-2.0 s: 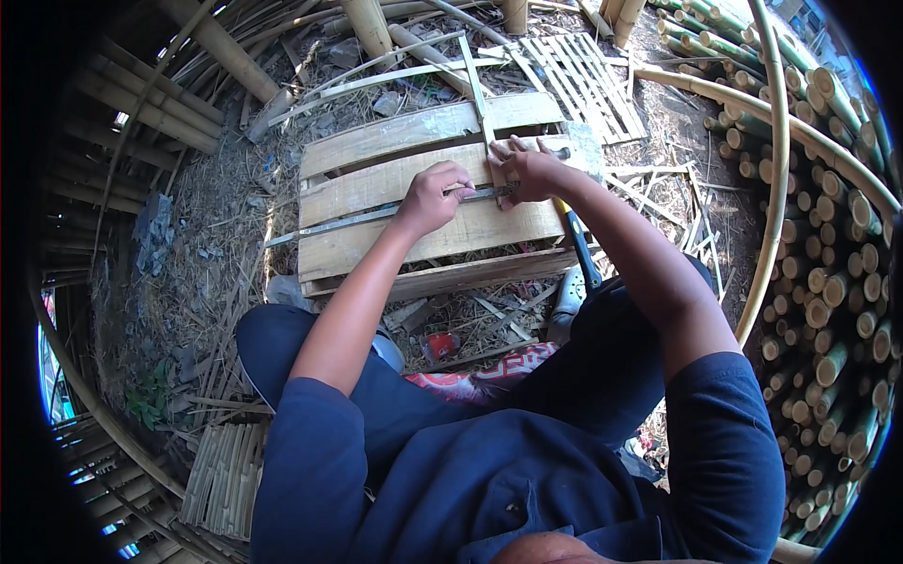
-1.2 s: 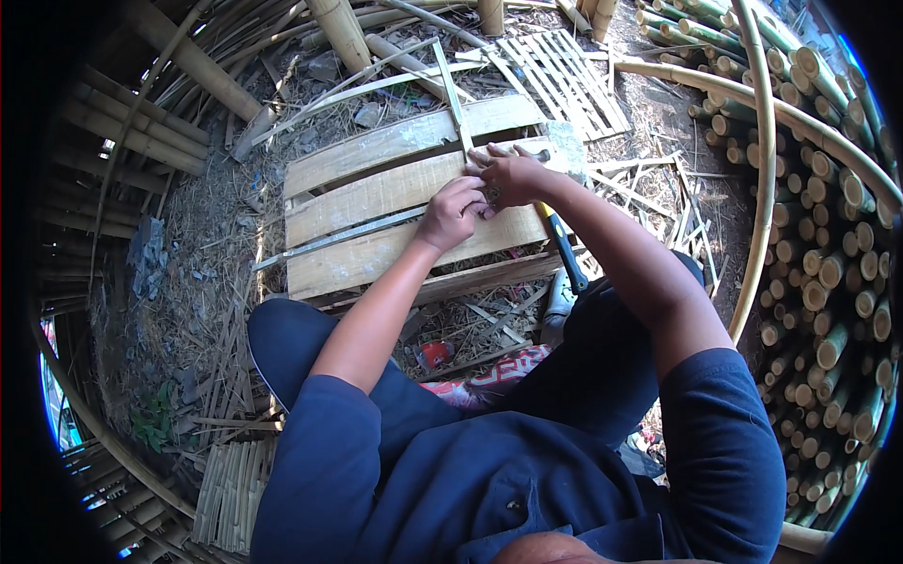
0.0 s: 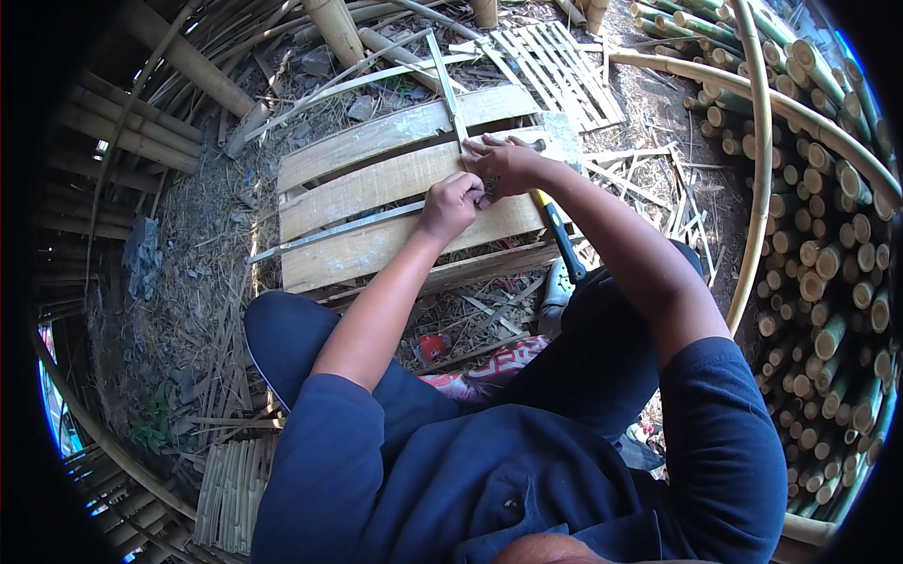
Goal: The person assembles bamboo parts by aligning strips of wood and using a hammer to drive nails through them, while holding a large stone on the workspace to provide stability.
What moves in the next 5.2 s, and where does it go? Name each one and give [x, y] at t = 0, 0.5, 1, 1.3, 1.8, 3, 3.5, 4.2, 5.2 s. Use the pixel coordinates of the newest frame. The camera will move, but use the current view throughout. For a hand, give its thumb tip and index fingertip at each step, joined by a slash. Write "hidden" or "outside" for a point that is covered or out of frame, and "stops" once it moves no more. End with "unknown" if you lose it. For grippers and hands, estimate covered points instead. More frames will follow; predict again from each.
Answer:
large grey stone block: [560, 134] [560, 134] [559, 127] [572, 146] [596, 113] [417, 91] [431, 91] stops
thin pale bamboo strip: [453, 106] [460, 104] [451, 108] [449, 106] [458, 97] [465, 145] stops
right hand: [486, 211]/[460, 159] [580, 136]/[599, 142] [550, 150]/[581, 151] [562, 176]/[585, 183] [605, 115]/[629, 137] [451, 62]/[455, 80] [473, 71]/[503, 90] [519, 161]/[532, 160] [485, 194]/[486, 183]

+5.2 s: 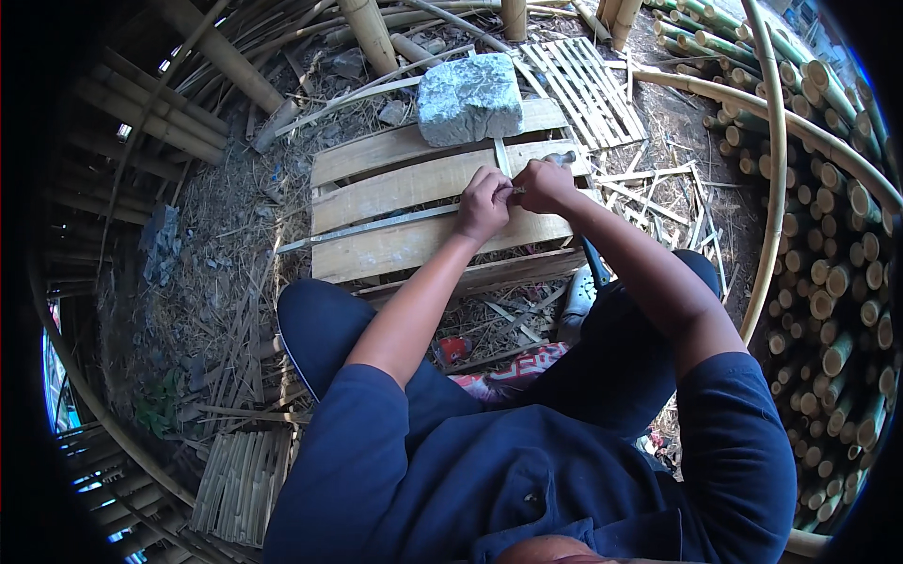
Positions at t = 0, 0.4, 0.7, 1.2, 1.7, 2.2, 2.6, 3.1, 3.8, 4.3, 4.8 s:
yellow and black claw hammer: [588, 247] [588, 247] [588, 247] [588, 247] [588, 247] [588, 247] [588, 247] [588, 247] [588, 247] [588, 247] [584, 202]
left hand: [507, 185]/[506, 183] [487, 186]/[484, 184] [492, 186]/[489, 184] [496, 190]/[494, 185] [497, 195]/[498, 188] [501, 197]/[499, 190] [504, 192]/[501, 189] [506, 193]/[501, 190] [500, 175]/[499, 172] [504, 190]/[500, 189] [504, 190]/[500, 188]
right hand: [514, 202]/[515, 192] [508, 194]/[511, 197] [509, 197]/[514, 194] [518, 215]/[513, 190] [514, 208]/[506, 172] [514, 204]/[502, 169] [516, 206]/[505, 179] [520, 192]/[515, 192] [502, 179]/[504, 180] [552, 162]/[562, 169] [562, 226]/[583, 219]

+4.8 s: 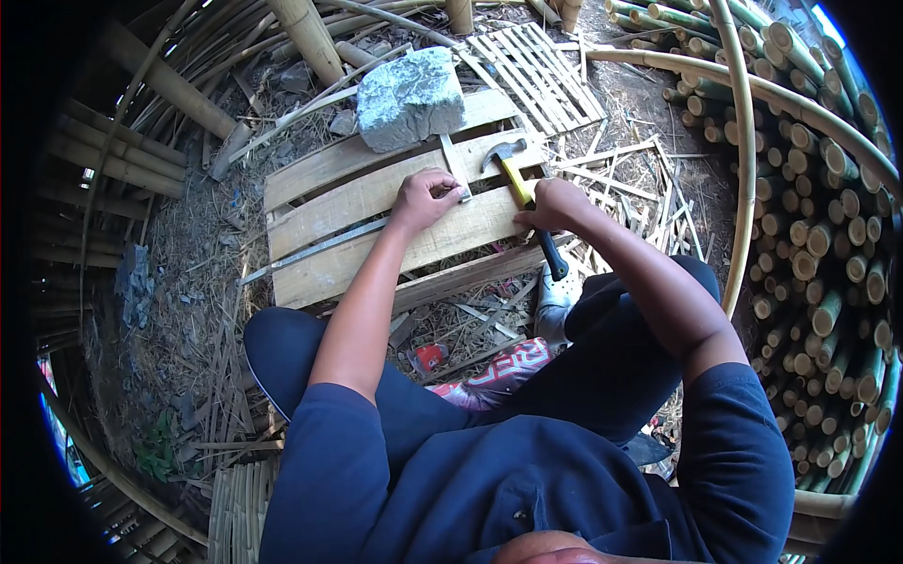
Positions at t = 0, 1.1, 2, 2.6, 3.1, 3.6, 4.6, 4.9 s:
yellow and black claw hammer: [526, 202] [493, 191] [496, 175] [485, 182] [496, 172] [495, 179] [495, 182] [503, 186]
thin pale bamboo strip: [450, 152] [446, 149] [452, 168] [450, 173] [456, 171] [444, 141] [447, 143] [450, 148]
right hand: [523, 220]/[545, 210] [512, 213]/[534, 227] [507, 199]/[528, 215] [503, 207]/[525, 221] [507, 203]/[527, 219] [504, 212]/[527, 225] [502, 213]/[525, 228] [509, 216]/[530, 232]

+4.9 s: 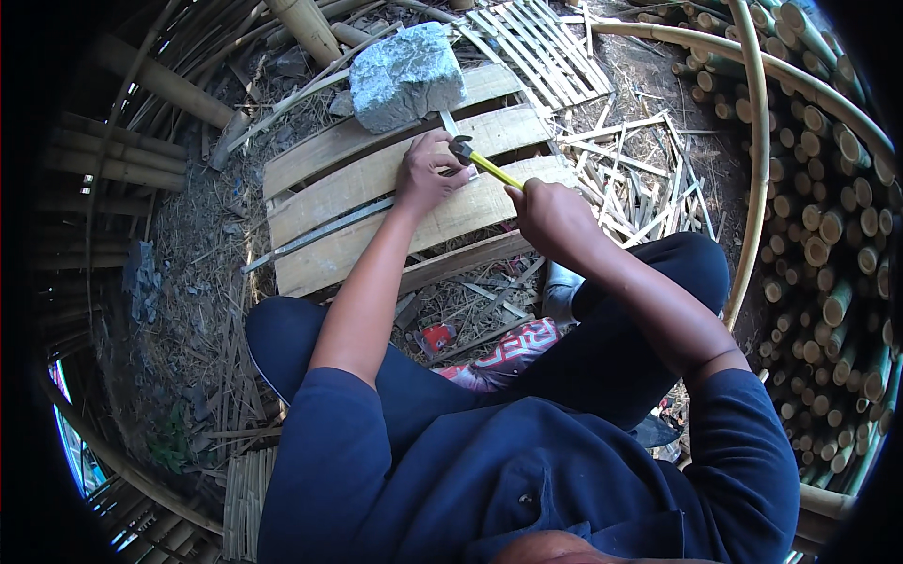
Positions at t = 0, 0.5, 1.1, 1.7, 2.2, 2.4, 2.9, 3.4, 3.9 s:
yellow and black claw hammer: [495, 172] [489, 175] [493, 170] [490, 160] [492, 160] [488, 163] [500, 175] [515, 161] [522, 150]
left hand: [470, 174]/[461, 169] [467, 173]/[459, 168] [469, 170]/[457, 167] [467, 171]/[458, 167] [466, 169]/[459, 164] [468, 172]/[460, 168] [469, 168]/[459, 164] [475, 178]/[461, 161] [471, 178]/[460, 146]
right hand: [511, 194]/[534, 211] [506, 195]/[531, 212] [506, 187]/[530, 205] [506, 188]/[530, 205] [508, 188]/[531, 203] [503, 188]/[529, 202] [514, 194]/[537, 208] [524, 176]/[548, 204] [529, 167]/[547, 196]

